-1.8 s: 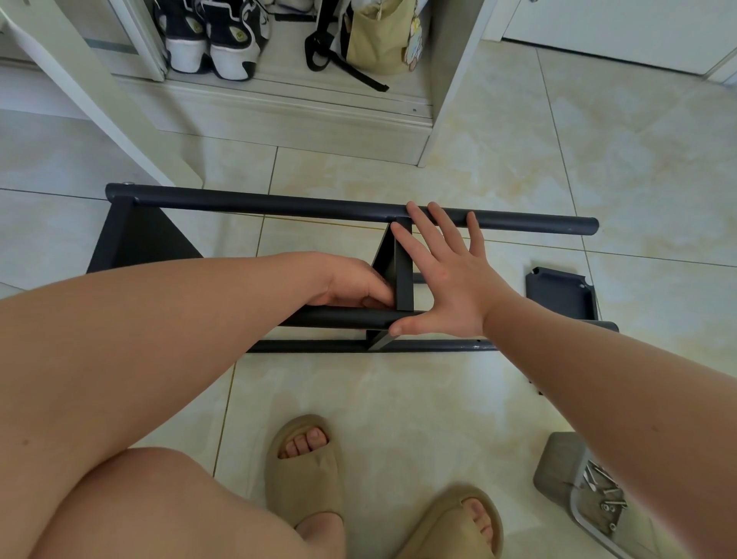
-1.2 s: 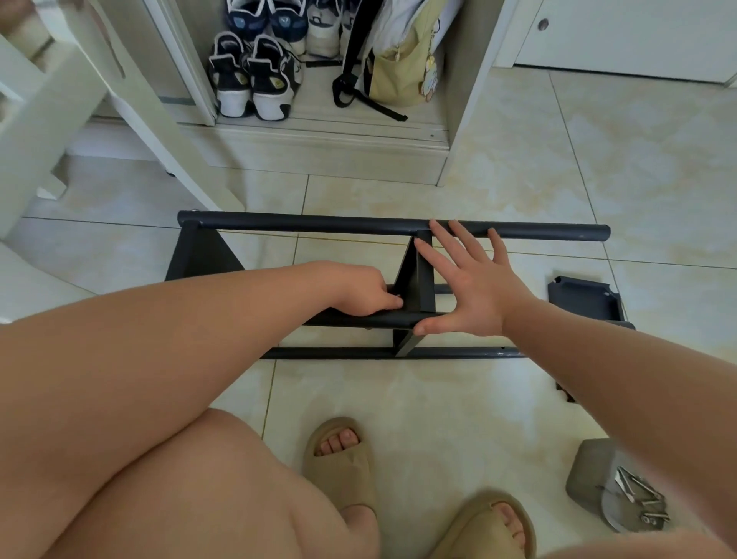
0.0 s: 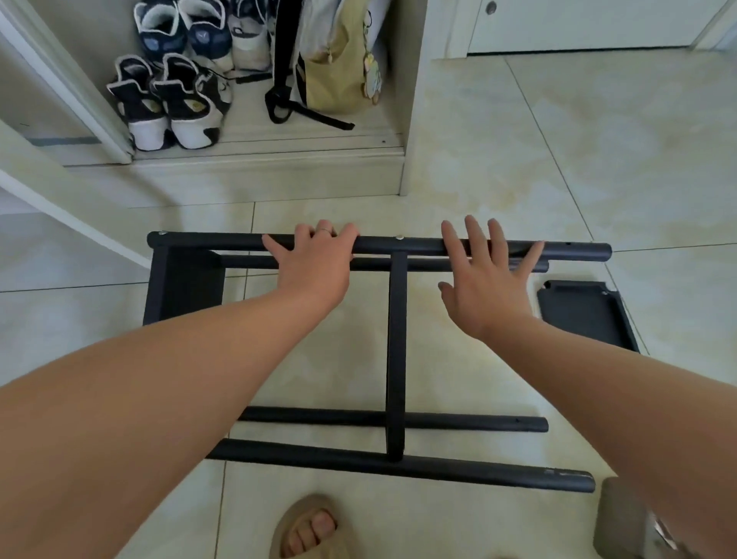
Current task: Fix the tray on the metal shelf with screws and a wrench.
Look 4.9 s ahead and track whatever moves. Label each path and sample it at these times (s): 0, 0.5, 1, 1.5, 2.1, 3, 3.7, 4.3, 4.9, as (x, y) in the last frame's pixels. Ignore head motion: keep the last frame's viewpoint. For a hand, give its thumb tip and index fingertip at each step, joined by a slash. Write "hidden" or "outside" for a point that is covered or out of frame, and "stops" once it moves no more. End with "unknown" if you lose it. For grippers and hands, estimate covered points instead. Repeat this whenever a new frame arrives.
black metal shelf frame: (397, 340) (385, 321) (380, 310) (380, 310) (380, 310) (380, 310) (387, 308) stops
silver screw: hidden hidden hidden hidden hidden (616, 478) (416, 425) (399, 423) (391, 430)
left hand: (330, 254)/(348, 244) (325, 249)/(340, 238) (515, 315)/(514, 272) (674, 557)/(689, 511) outside/(619, 555) (483, 446)/(480, 414) (360, 450)/(365, 417) (373, 424)/(374, 401) (375, 423)/(378, 406)
right hand: (445, 276)/(452, 218) (417, 273)/(423, 227) (596, 382)/(590, 311) outside/(712, 514) (678, 543)/(673, 524) (613, 479)/(610, 478) (420, 445)/(407, 438) (409, 437)/(402, 430) (396, 450)/(400, 451)

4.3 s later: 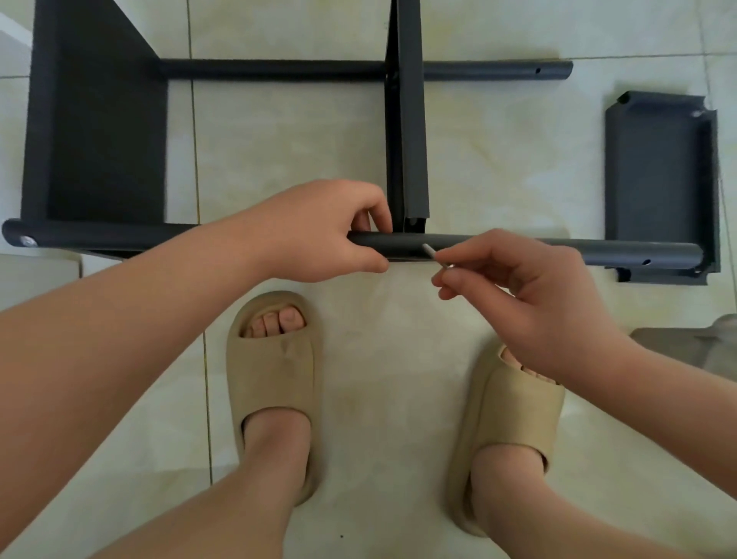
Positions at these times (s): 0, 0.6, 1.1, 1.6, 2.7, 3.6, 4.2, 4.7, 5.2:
black metal shelf frame: (407, 115) (409, 121) (408, 121) (408, 120) (405, 112) (405, 111) (401, 84) (393, 127) (393, 127)
silver screw: (435, 256) (419, 267) (414, 258) hidden hidden (413, 238) (414, 247) stops
left hand: (391, 262)/(391, 233) (395, 260)/(399, 238) (393, 263)/(402, 241) (403, 266)/(429, 244) (430, 187)/(405, 219) (432, 187)/(401, 216) (473, 143)/(430, 112) outside (676, 417)/(675, 399)
right hand: (447, 275)/(442, 265) (425, 292)/(432, 293) (421, 266)/(428, 270) (414, 267)/(420, 271) (418, 232)/(451, 235) (415, 233)/(450, 231) (495, 272)/(504, 207) (716, 378)/(733, 313) (704, 398)/(702, 365)

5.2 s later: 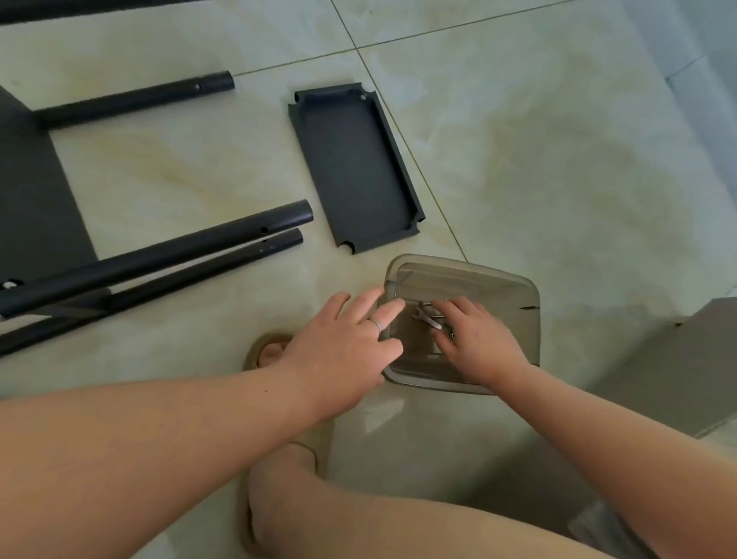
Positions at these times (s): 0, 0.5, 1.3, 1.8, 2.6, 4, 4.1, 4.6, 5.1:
black metal shelf frame: (32, 196) (32, 196) (32, 196) (32, 196) (28, 159) (39, 163) stops
small silver nut: hidden hidden (397, 274) (159, 291) hidden hidden hidden hidden hidden
left hand: (381, 362)/(384, 344) (367, 387)/(366, 365) (345, 269)/(357, 286) (188, 272)/(206, 288) outside (13, 289)/(32, 280) (14, 290)/(31, 281) (19, 281)/(34, 284) (12, 286)/(32, 285)
right hand: (433, 328)/(431, 299) (398, 306)/(395, 301) (397, 284)/(397, 280) (222, 255)/(212, 229) outside outside outside outside outside

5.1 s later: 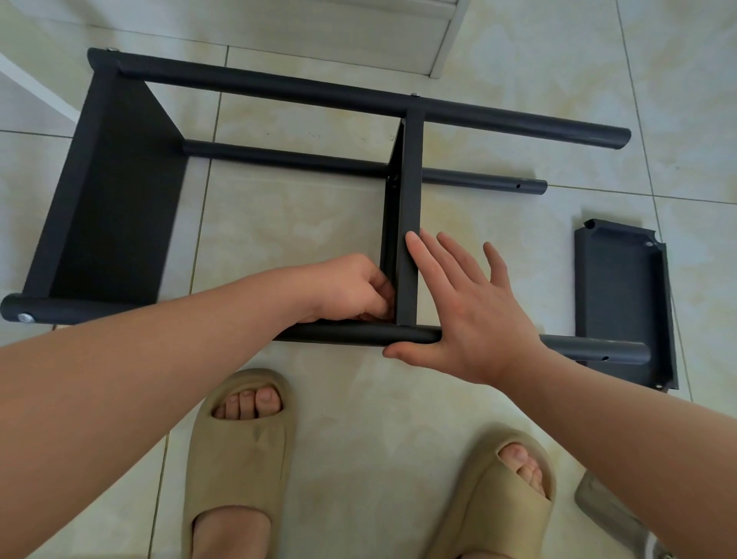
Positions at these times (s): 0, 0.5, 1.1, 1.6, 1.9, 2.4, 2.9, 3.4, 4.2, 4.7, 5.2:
right hand: (382, 345)/(411, 237) (383, 346)/(412, 237) (383, 345)/(411, 235) (385, 342)/(404, 240) (386, 343)/(401, 246) stops

